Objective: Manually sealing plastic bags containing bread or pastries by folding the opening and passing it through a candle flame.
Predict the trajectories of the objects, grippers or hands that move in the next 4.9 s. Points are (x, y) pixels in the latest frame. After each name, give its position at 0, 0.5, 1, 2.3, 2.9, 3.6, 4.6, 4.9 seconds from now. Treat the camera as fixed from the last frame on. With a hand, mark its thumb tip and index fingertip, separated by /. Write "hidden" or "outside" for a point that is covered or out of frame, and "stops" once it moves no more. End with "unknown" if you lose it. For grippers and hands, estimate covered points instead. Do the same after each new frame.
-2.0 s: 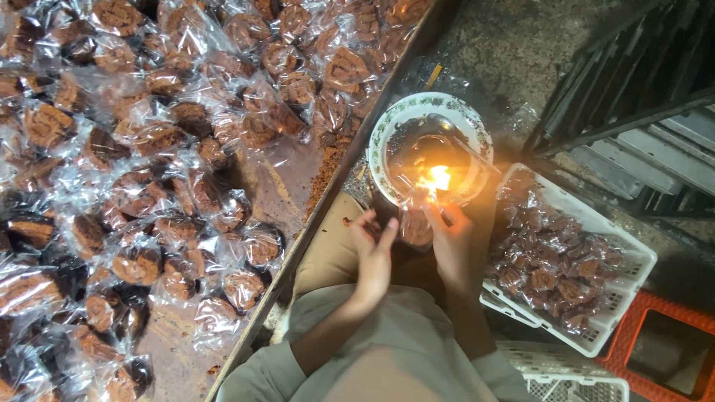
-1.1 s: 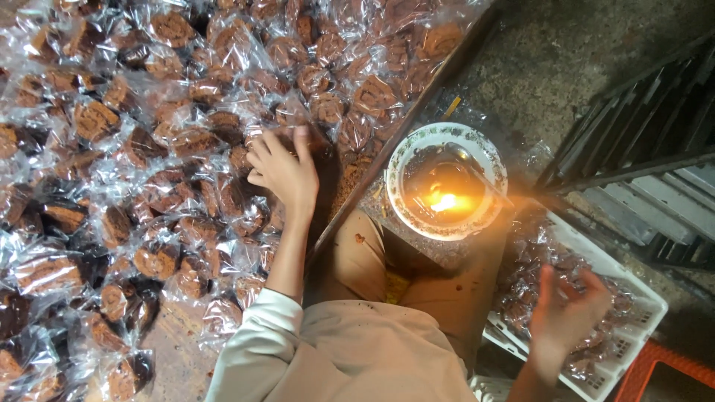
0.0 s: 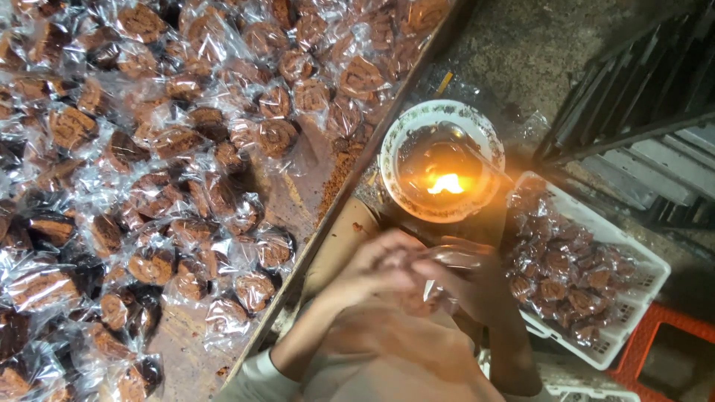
bagged brown pastry: (422, 279) (410, 249) (417, 231) hidden hidden hidden hidden hidden
bagged brown pastry: (275, 136) (275, 136) (275, 136) (415, 247) (422, 282) (419, 238) hidden hidden
left hand: (407, 281)/(414, 249) (411, 228)/(419, 233) (388, 224)/(411, 238) (408, 240)/(402, 225) (434, 279)/(432, 260) (399, 223)/(379, 207) (375, 91)/(362, 54) (336, 141)/(319, 117)
right hand: (413, 272)/(415, 273) (412, 248)/(427, 218) (428, 217)/(428, 226) (444, 242)/(453, 223) (421, 247)/(423, 240) (427, 220)/(426, 227) (584, 284)/(608, 290) (555, 261)/(580, 258)

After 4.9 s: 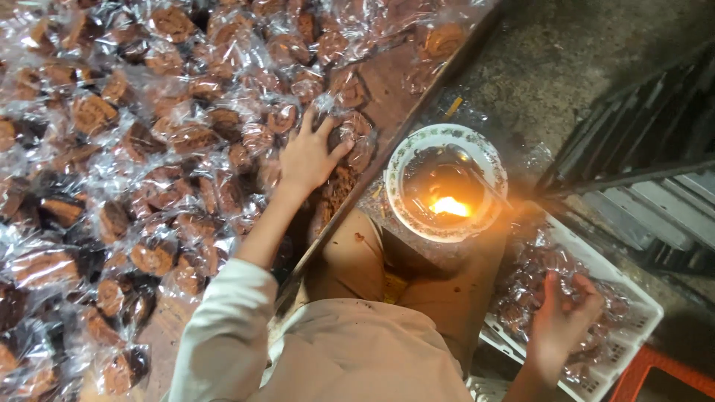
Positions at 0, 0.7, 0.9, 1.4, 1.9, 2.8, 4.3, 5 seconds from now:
bagged brown pastry: hidden (306, 167) (345, 215) (396, 287) (416, 304) (419, 242) hidden hidden
bagged brown pastry: hidden (339, 144) (339, 144) (339, 144) (339, 144) (339, 144) (316, 169) (400, 275)
left hand: (350, 142)/(335, 118) (300, 175)/(280, 159) (329, 217)/(331, 188) (388, 268)/(421, 297) (423, 290)/(421, 288) (395, 235)/(414, 253) (345, 178)/(319, 168) (423, 276)/(418, 274)
right hand: (553, 279)/(578, 278) (496, 255)/(506, 241) (374, 282)/(403, 225) (408, 286)/(417, 284) (414, 255)/(423, 264) (425, 222)/(430, 230) (452, 233)/(465, 237) (451, 232)/(452, 245)

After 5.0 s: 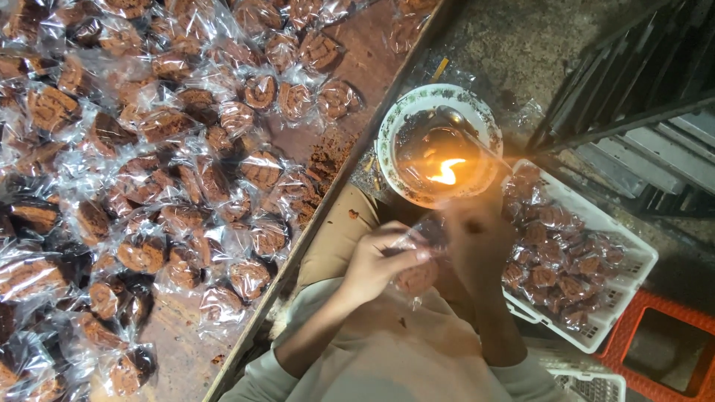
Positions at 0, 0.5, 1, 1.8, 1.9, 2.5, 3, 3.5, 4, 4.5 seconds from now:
bagged brown pastry: (416, 268) (425, 225) (443, 239) hidden hidden hidden hidden hidden hidden hidden
bagged brown pastry: (294, 191) (294, 191) (294, 191) (304, 211) (324, 223) (422, 217) (386, 257) (391, 251) (424, 225) (455, 236)
left hand: (431, 259)/(424, 257) (406, 220)/(374, 198) (444, 250)/(430, 244) (297, 209)/(289, 187) (313, 204)/(318, 192) (358, 227)/(357, 219) (411, 281)/(398, 249) (414, 248)/(406, 244) (398, 225)/(377, 219) (408, 234)/(406, 225)
right hand: (454, 210)/(457, 223) (432, 205)/(433, 208) (462, 226)/(470, 243) (473, 235)/(455, 275) (458, 221)/(430, 254) (412, 229)/(443, 205) (405, 245)/(408, 243) (457, 205)/(466, 219) (435, 204)/(436, 207) (488, 237)/(490, 241)

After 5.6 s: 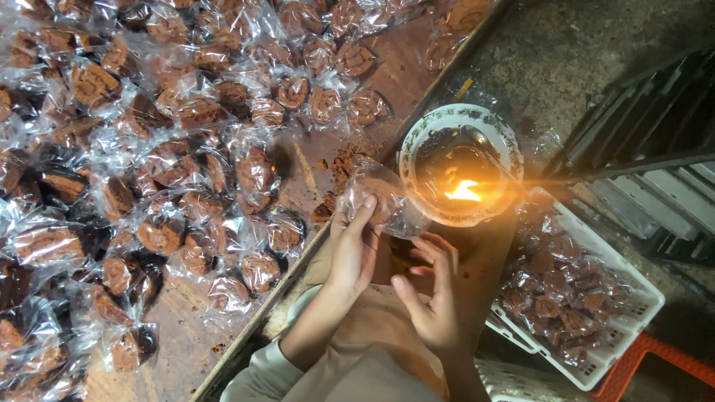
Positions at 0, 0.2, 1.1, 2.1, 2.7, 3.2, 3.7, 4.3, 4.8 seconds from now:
bagged brown pastry: (374, 201) (400, 227) (431, 250) hidden hidden hidden hidden hidden hidden
bagged brown pastry: (255, 172) (255, 172) (255, 172) (247, 168) (374, 210) (438, 247) (446, 253) (438, 255) (445, 240)
left hand: (371, 206)/(367, 188) (398, 226)/(398, 212) (432, 225)/(431, 219) (274, 178)/(235, 156) (363, 204)/(364, 194) (434, 271)/(418, 239) (450, 274)/(442, 235) (438, 237)/(441, 230) (413, 226)/(434, 240)
right hand: (396, 280)/(409, 239) (434, 250)/(457, 232) (436, 240)/(438, 240) (595, 280)/(626, 299) (393, 273)/(396, 252) (465, 239)/(458, 235) (435, 250)/(478, 228) (433, 247)/(439, 233) (450, 230)/(450, 244)

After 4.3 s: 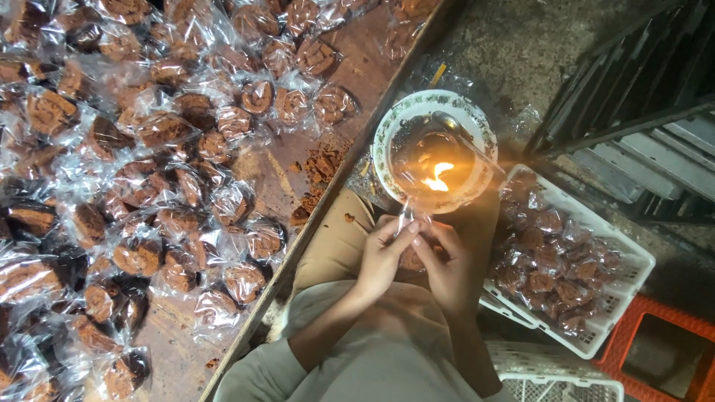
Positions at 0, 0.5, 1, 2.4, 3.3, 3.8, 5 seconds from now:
bagged brown pastry: (413, 248) (418, 232) hidden hidden hidden hidden hidden
bagged brown pastry: (332, 104) (332, 104) (335, 105) (389, 240) (419, 231) (425, 233) hidden
bagged brown pastry: (230, 203) (230, 203) (230, 203) (230, 203) (230, 203) (230, 203) (245, 206)
left hand: (417, 228)/(421, 221) (394, 220)/(418, 232) (348, 110)/(337, 95) (406, 257)/(386, 218) (417, 214)/(398, 190) (416, 228)/(411, 217) (273, 199)/(243, 186)
right hand: (413, 240)/(419, 225) (428, 221)/(430, 235) (617, 277)/(603, 272) (442, 257)/(450, 245) (426, 212)/(425, 217) (434, 225)/(442, 242) (484, 232)/(506, 214)

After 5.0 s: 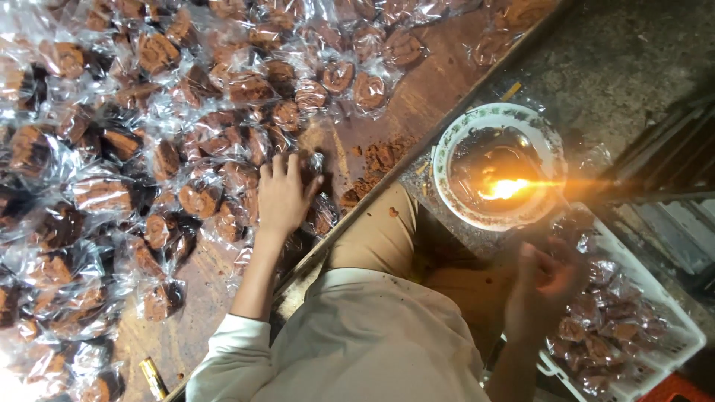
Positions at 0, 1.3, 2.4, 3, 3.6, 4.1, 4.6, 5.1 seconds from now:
bagged brown pastry: (297, 174) (428, 223) (445, 251) (459, 236) hidden hidden hidden hidden
bagged brown pastry: (337, 76) (337, 76) (337, 76) (337, 76) (333, 78) (378, 162) (444, 261) (456, 247)
bagged brown pastry: (370, 90) (370, 90) (370, 90) (370, 90) (370, 88) (390, 122) stops
left hand: (321, 175)/(296, 156) (413, 234)/(347, 165) (455, 227)/(457, 232) (444, 222)/(445, 213) (379, 103)/(361, 78) (397, 183)/(392, 137) (454, 287)/(457, 263) (456, 231)/(456, 239)
right hand: (526, 253)/(554, 240) (445, 254)/(457, 224) (445, 243)/(449, 236) (466, 230)/(473, 248) (586, 311)/(587, 303) (477, 251)/(488, 229) (450, 246)/(452, 247) (446, 251)/(464, 231)

